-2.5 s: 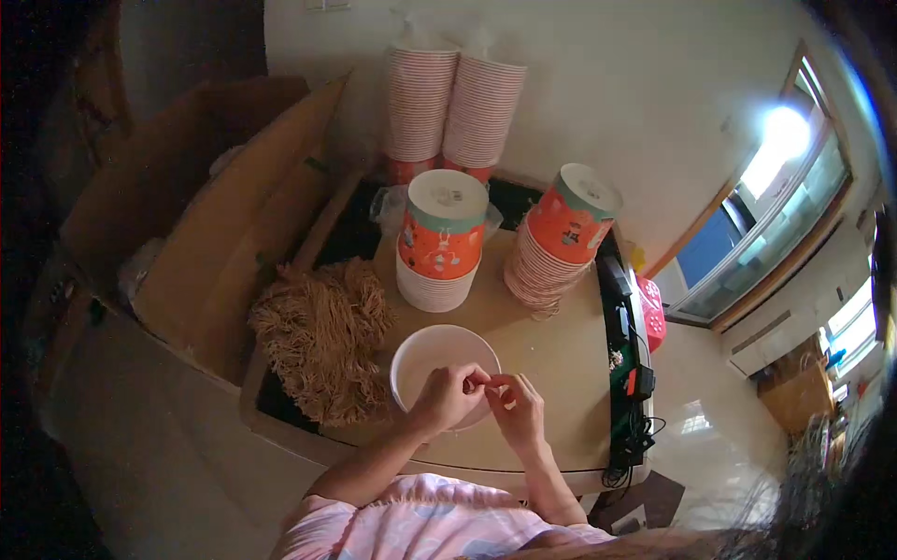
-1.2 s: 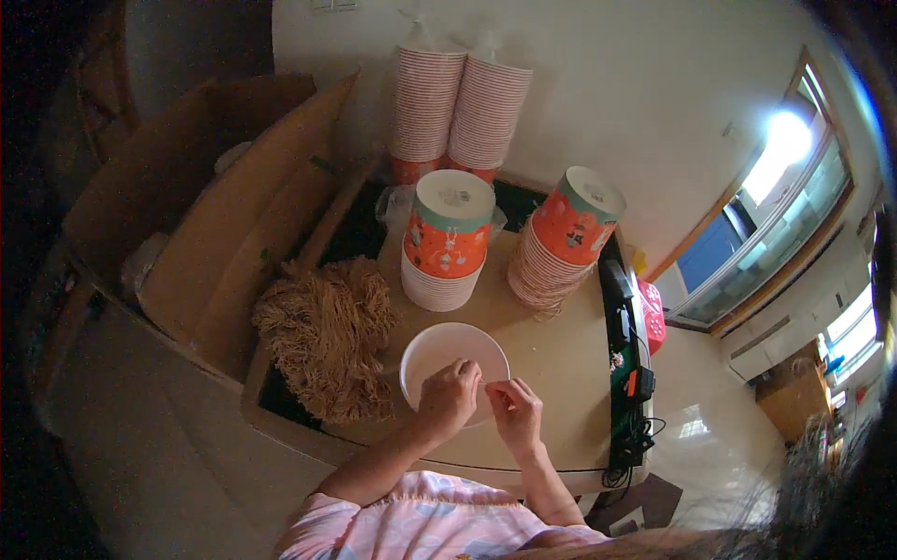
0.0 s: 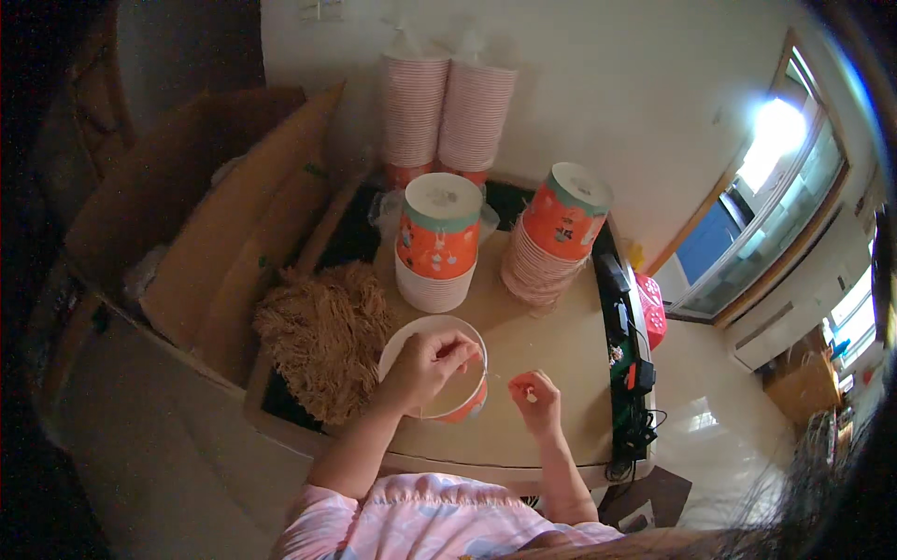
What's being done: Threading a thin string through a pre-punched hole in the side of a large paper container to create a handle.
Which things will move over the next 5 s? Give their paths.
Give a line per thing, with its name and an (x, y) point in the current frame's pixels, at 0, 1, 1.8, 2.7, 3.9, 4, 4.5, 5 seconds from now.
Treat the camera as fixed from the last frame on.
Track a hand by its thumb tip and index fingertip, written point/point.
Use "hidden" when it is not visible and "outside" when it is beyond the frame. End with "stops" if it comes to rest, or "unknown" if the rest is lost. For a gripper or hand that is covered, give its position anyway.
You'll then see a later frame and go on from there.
orange paper bucket: (437, 370) (480, 341) (461, 354) (475, 333) (445, 327) (446, 330) (460, 346) (450, 341)
thin tan string: (479, 360) (497, 333) (471, 351) (512, 358) (457, 340) (457, 344) (478, 374) (480, 371)
left hand: (471, 349)/(473, 359) (476, 358)/(493, 345) (470, 363)/(468, 357) (509, 362)/(507, 355) (463, 346)/(461, 343) (460, 350)/(458, 347) (472, 366)/(469, 359) (465, 362)/(462, 357)
right hand: (511, 387)/(513, 385) (479, 380)/(471, 363) (596, 439)/(605, 434) (517, 377)/(518, 360) (489, 413)/(484, 402) (485, 418)/(478, 399) (502, 396)/(508, 385) (517, 393)/(510, 385)

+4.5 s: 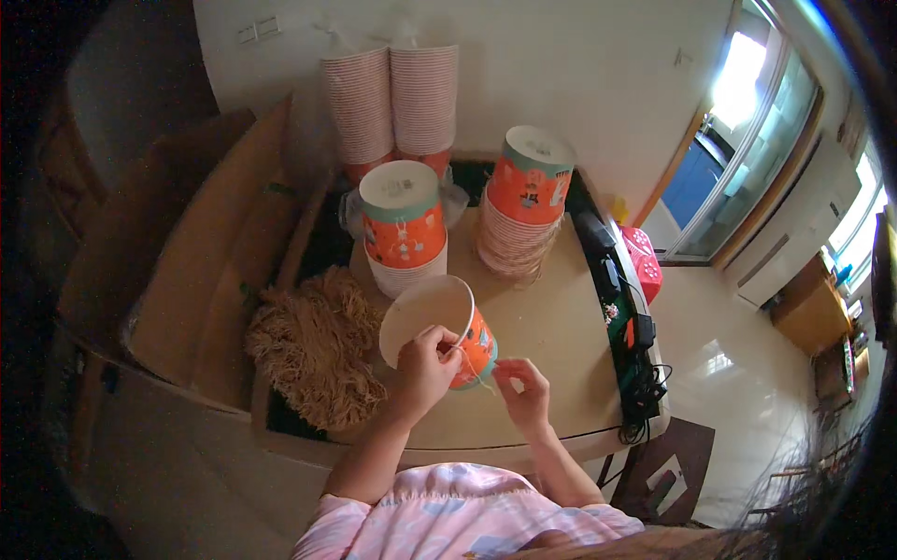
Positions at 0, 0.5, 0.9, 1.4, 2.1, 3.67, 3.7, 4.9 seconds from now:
thin tan string: (464, 357) (468, 353) (454, 349) (447, 347) (453, 346) (481, 363) (481, 362) (477, 339)
left hand: (457, 350)/(453, 343) (450, 347)/(445, 342) (456, 350)/(451, 346) (466, 358)/(466, 342) (471, 359)/(472, 345) (484, 363)/(484, 362) (485, 363)/(485, 361) (476, 350)/(473, 344)
right hand: (495, 374)/(499, 362) (510, 368)/(502, 362) (545, 353)/(542, 337) (488, 361)/(495, 348) (492, 359)/(500, 348) (498, 360)/(500, 353) (498, 360)/(500, 352) (484, 341)/(485, 339)

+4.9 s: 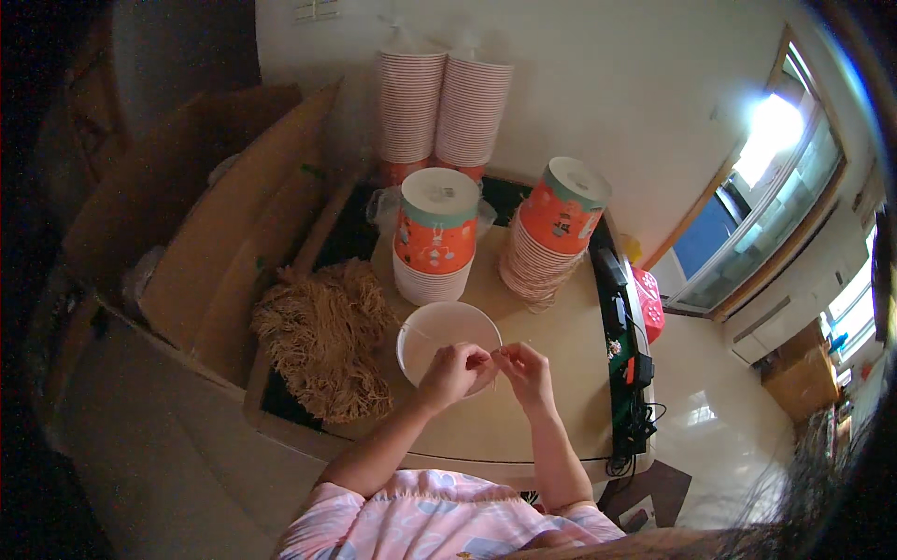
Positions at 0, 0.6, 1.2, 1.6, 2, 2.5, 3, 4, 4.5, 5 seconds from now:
thin tan string: (491, 354) (477, 364) (488, 386) (484, 375) (472, 378) (479, 367) (499, 359) (508, 369) (511, 368) (489, 373)
left hand: (488, 365)/(486, 359) (473, 362)/(470, 363) (483, 389)/(485, 381) (484, 372)/(479, 369) (449, 354)/(453, 343) (465, 363)/(461, 360) (500, 372)/(498, 366) (500, 374)/(495, 369) (502, 375)/(495, 371) (473, 385)/(472, 377)
right hand: (497, 358)/(497, 356) (514, 357)/(516, 351) (513, 387)/(511, 382) (491, 382)/(492, 378) (491, 382)/(494, 379) (492, 379)/(495, 375) (507, 364)/(507, 364) (523, 369)/(529, 366) (526, 368)/(530, 365) (514, 358)/(511, 356)

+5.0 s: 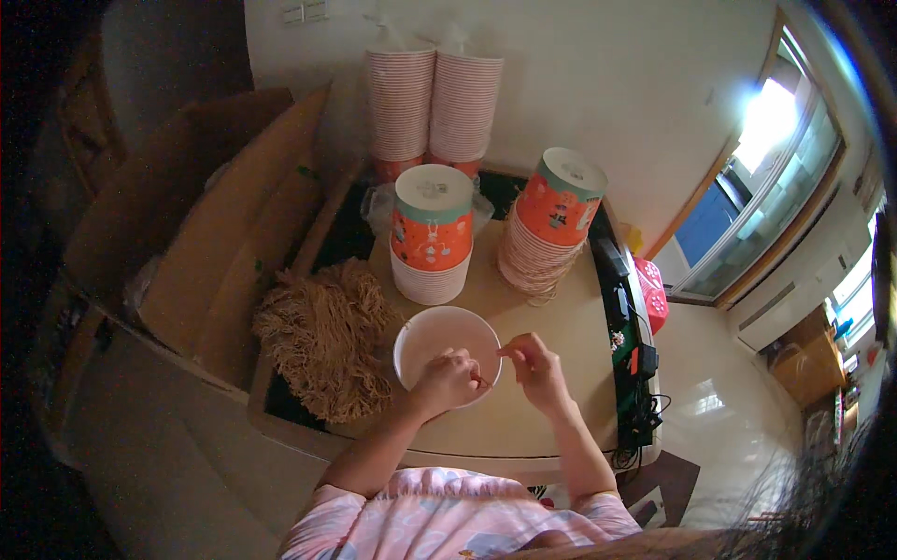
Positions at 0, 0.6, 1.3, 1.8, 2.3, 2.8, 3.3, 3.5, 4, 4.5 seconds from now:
left hand: (474, 381)/(472, 373) (468, 378)/(465, 377) (491, 384)/(487, 375) (493, 386)/(486, 373) (491, 386)/(486, 380) (483, 382)/(481, 382) (491, 382)/(482, 378) (485, 365)/(485, 370) (481, 364)/(486, 366) (482, 371)/(481, 367)
right hand: (514, 353)/(511, 351) (494, 363)/(493, 358) (496, 368)/(495, 363) (497, 368)/(495, 363) (497, 366)/(495, 365) (497, 370)/(494, 367) (497, 372)/(495, 366) (500, 375)/(500, 368) (496, 376)/(496, 368) (493, 374)/(495, 370)

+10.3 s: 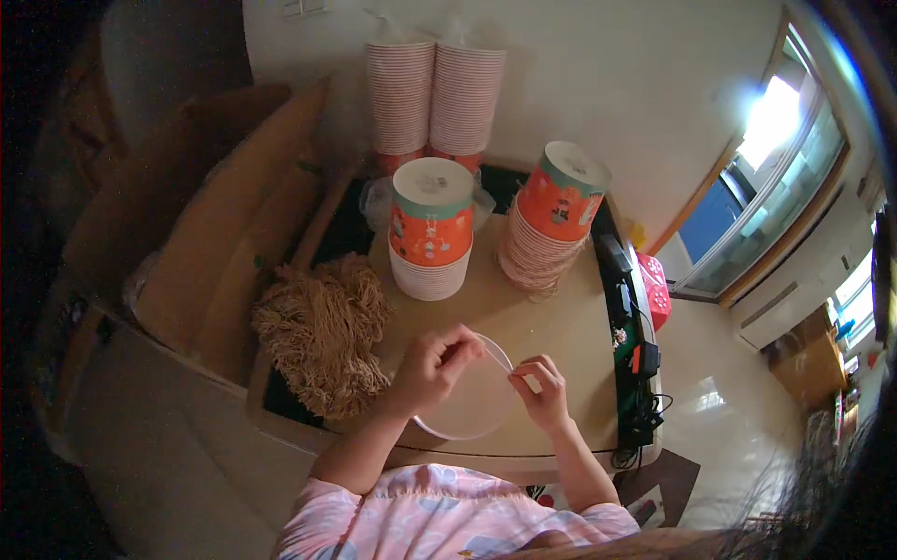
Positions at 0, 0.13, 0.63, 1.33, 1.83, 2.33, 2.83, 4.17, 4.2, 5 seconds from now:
orange paper bucket: (462, 386) (460, 396) (471, 385) (480, 399) (606, 206) (577, 160) (564, 189) stops
thin tan string: (495, 358) (495, 361) (501, 351) (454, 352) hidden hidden hidden hidden hidden hidden
orange paper bucket: (432, 211) (432, 211) (432, 211) (432, 211) (432, 211) (432, 211) (432, 211) (435, 199) (432, 197) (464, 330)
left hand: (481, 354)/(481, 357) (471, 345)/(472, 351) (482, 349)/(481, 346) (453, 359)/(451, 354) (528, 559)/(548, 547) (560, 547)/(571, 544) (590, 471)/(575, 501) (391, 240)/(389, 245) (390, 239)/(388, 244) (345, 323)/(340, 321)
right hand: (510, 380)/(517, 376) (515, 383)/(521, 381) (519, 359)/(518, 349) (504, 373)/(495, 360) (677, 199)/(677, 175) (624, 155)/(614, 136) (595, 231)/(594, 194) (480, 235)/(480, 240) (480, 232)/(480, 237) (517, 369)/(514, 359)

